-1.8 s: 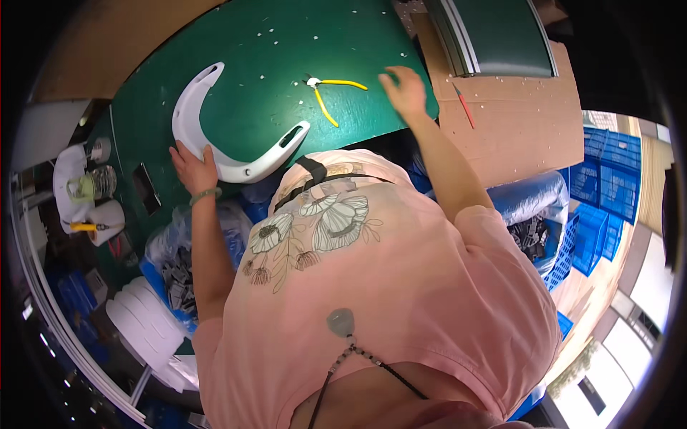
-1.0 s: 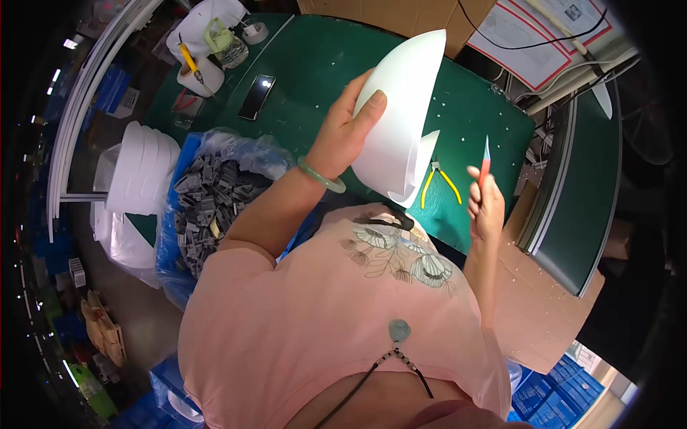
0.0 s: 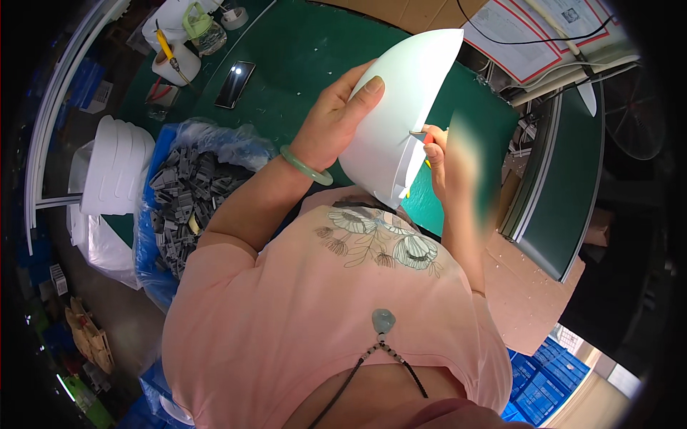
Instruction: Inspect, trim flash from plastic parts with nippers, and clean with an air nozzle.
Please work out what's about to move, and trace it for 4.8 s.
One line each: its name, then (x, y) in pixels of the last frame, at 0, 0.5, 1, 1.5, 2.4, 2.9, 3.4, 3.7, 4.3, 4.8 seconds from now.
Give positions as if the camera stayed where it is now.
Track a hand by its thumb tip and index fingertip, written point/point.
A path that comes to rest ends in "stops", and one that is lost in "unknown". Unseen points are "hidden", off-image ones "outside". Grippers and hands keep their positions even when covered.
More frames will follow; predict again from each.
white U-shaped plastic part: (397, 118) (412, 126) (398, 115) (416, 127) (405, 112) (416, 134) (261, 180) (261, 171) (275, 173) (236, 164)
red-handled trimming knife: (427, 138) (467, 93) (452, 130) (467, 112) (484, 98) (541, 139) (501, 151) (463, 202) (503, 145) (477, 161)
left hand: (380, 81)/(390, 67) (394, 102)/(399, 77) (376, 97)/(380, 72) (394, 110)/(397, 81) (404, 91)/(406, 83) (407, 88)/(413, 97) (447, 125)/(458, 141) (446, 133)/(456, 128) (451, 175)/(464, 173) (442, 147)/(450, 146)
right hand: (424, 140)/(427, 123) (465, 97)/(461, 88) (454, 133)/(453, 119) (469, 113)/(469, 103) (475, 89)/(463, 87) (532, 141)/(533, 138) (489, 146)/(479, 136) (469, 204)/(471, 191) (497, 150)/(499, 143) (478, 165)/(481, 155)

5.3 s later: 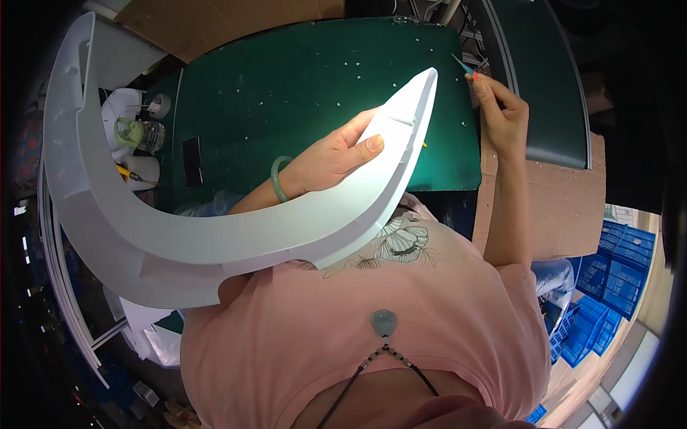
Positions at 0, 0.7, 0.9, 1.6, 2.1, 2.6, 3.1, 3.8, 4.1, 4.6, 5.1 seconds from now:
white U-shaped plastic part: (215, 247) (205, 260) (205, 264) (204, 270) (203, 267) (201, 271) (199, 265) (193, 249) (206, 225) (228, 219) (308, 108)
red-handled trimming knife: (473, 76) (474, 107) (472, 112) (497, 89) (498, 94) (448, 121) (442, 122) (463, 98) (430, 123) (485, 153) (496, 278)
left hand: (386, 136)/(400, 118) (396, 135)/(406, 114) (395, 134)/(405, 111) (394, 141)/(403, 116) (393, 142)/(404, 118) (390, 148)/(401, 123) (386, 156)/(400, 131) (358, 160)/(379, 140) (358, 168)/(384, 157) (394, 195)/(416, 186) (367, 117)/(388, 122)
right hand: (474, 82)/(471, 73) (479, 111)/(479, 99) (476, 116)/(478, 103) (499, 93)/(500, 83) (495, 101)/(496, 90) (455, 121)/(453, 109) (445, 120)/(446, 107) (459, 100)/(453, 99) (432, 128)/(430, 120) (486, 156)/(484, 155) (498, 277)/(498, 275)

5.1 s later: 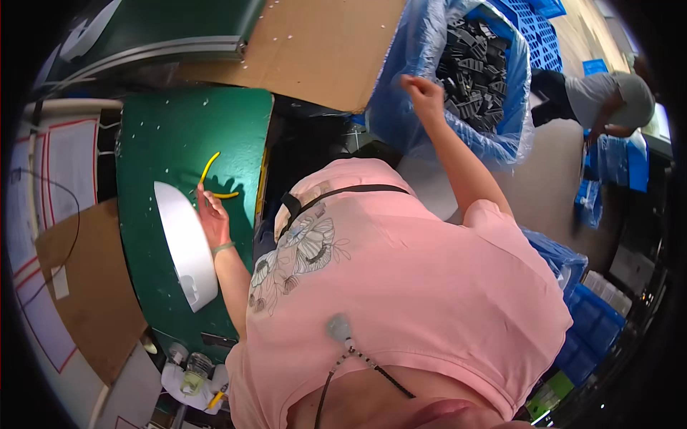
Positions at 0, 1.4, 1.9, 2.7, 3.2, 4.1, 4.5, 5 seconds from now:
white U-shaped plastic part: (187, 247) (218, 263) stops
red-handled trimming knife: (406, 84) (217, 231) (149, 159) (172, 177) (192, 178) (191, 176) (193, 171) (196, 170)
grey plastic insert: hidden (226, 254) (156, 172) (166, 178) (182, 177) (181, 174) (184, 169) (186, 171)
grey plastic insert: hidden hidden (294, 335) (204, 240) (195, 278) (204, 256) (205, 258) (199, 270)
left hand: (192, 206)/(200, 184) (220, 268)/(225, 264) (299, 331)/(300, 340) (212, 235)/(206, 236) (202, 266)/(193, 266) (212, 250)/(206, 261) (212, 251)/(205, 263) (192, 273)/(193, 269)
right hand: (404, 81)/(402, 79) (237, 247)/(221, 240) (152, 169)/(159, 168) (174, 182)/(175, 165) (191, 183)/(184, 166) (191, 182)/(192, 162) (194, 178)/(187, 160) (193, 186)/(177, 154)

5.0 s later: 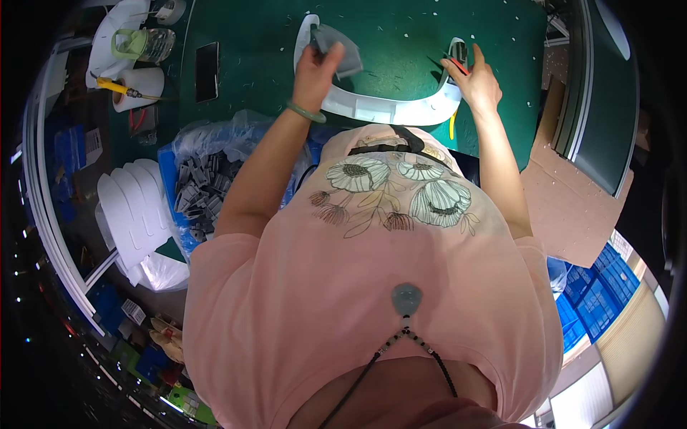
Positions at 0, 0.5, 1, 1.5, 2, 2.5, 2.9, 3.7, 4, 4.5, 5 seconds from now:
white U-shaped plastic part: (376, 109) (371, 106) (373, 105) (378, 115) (378, 116) (377, 124) (373, 103) (385, 123) (400, 170) (299, 234) (99, 253)
red-handled trimming knife: (458, 66) (467, 68) (468, 70) (506, 74) (505, 50) (488, 56) (517, 78) (519, 138) (521, 68) (456, 21) (435, 33)
grey plastic insert: (459, 54) (463, 59) (461, 58) (491, 67) (474, 61) (462, 67) (499, 64) (459, 43) (495, 84) hidden hidden
grey plastic insert: (337, 50) (303, 18) (314, 23) (315, 20) (281, 46) (271, 48) outside (295, 44) (274, 59) hidden hidden
left hand: (339, 44)/(333, 39) (317, 17)/(298, 18) (325, 29)/(302, 19) (318, 23)/(321, 8) (470, 80)/(464, 29) (464, 83)/(466, 42) (340, 132)/(348, 114) (373, 127)/(376, 110) (383, 161)/(391, 150) (295, 232)/(285, 214) (109, 260)/(91, 257)
right hand: (444, 61)/(475, 46) (449, 68)/(472, 53) (448, 66)/(472, 52) (514, 63)/(489, 65) (479, 46)/(476, 48) (461, 56)/(461, 62) (489, 61)/(484, 64) (503, 125)/(489, 120) (514, 61)/(488, 57) (427, 10)/(420, 20) (411, 28)/(406, 40)

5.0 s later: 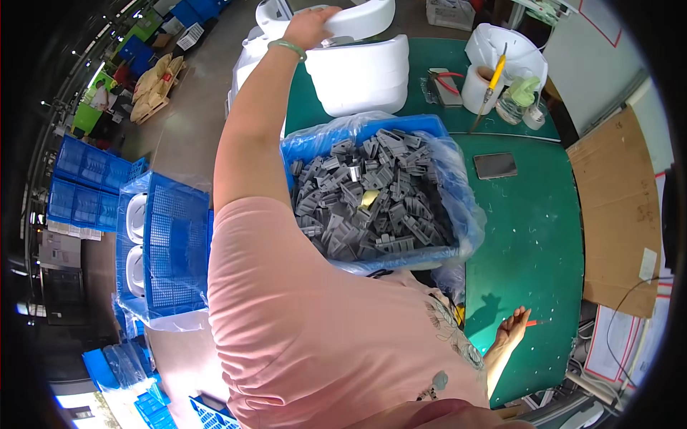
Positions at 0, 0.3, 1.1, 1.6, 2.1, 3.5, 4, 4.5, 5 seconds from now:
white U-shaped plastic part: (349, 21) (352, 30) (368, 32) stops
white U-shaped plastic part: outside outside outside outside outside (524, 241) (504, 258) (510, 288) (508, 310)
red-handled trimming knife: (531, 323) (534, 285) (529, 288) (516, 311) outside (509, 371) (513, 363) stops
yellow-handled nippers: (485, 361) (485, 361) (485, 361) (485, 361) (485, 361) (485, 361) (478, 375) (470, 383) (511, 353)
left hand: (328, 29)/(340, 7) (334, 35)/(341, 16) (342, 67)/(346, 49) (424, 104)/(430, 93) (518, 290)/(507, 290) (514, 233)/(515, 225) (528, 242)/(530, 244) (563, 251)/(561, 258) (571, 281)/(569, 278)
right hand: (531, 308)/(522, 307) (530, 274)/(521, 274) (523, 280)/(514, 280) (511, 305)/(500, 303) (538, 428)/(538, 428) (505, 360)/(511, 370) (475, 381)/(478, 382) (464, 389)/(473, 369) (505, 358)/(505, 347)

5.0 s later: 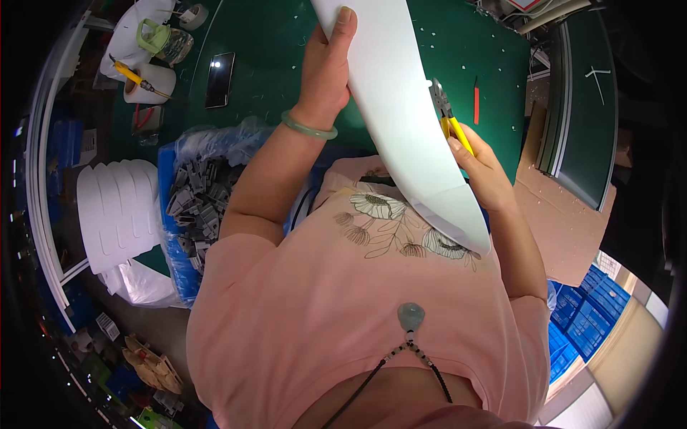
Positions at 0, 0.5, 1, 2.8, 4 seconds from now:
white U-shaped plastic part: (392, 97) (399, 106) (403, 116) (319, 78) (374, 54)
red-handled trimming knife: (477, 104) (477, 104) (477, 104) (477, 104) (431, 70)
yellow-handled nippers: (449, 118) (452, 123) (448, 122) (421, 103) (425, 116)
left hand: (346, 10)/(357, 6) (360, 5)/(375, 10) (354, 7)/(372, 14) (326, 69)/(305, 57) (336, 13)/(357, 6)
right hand: (448, 136)/(437, 123) (450, 138)/(446, 123) (443, 139)/(443, 126) (436, 92)/(448, 88) (435, 75)/(429, 54)

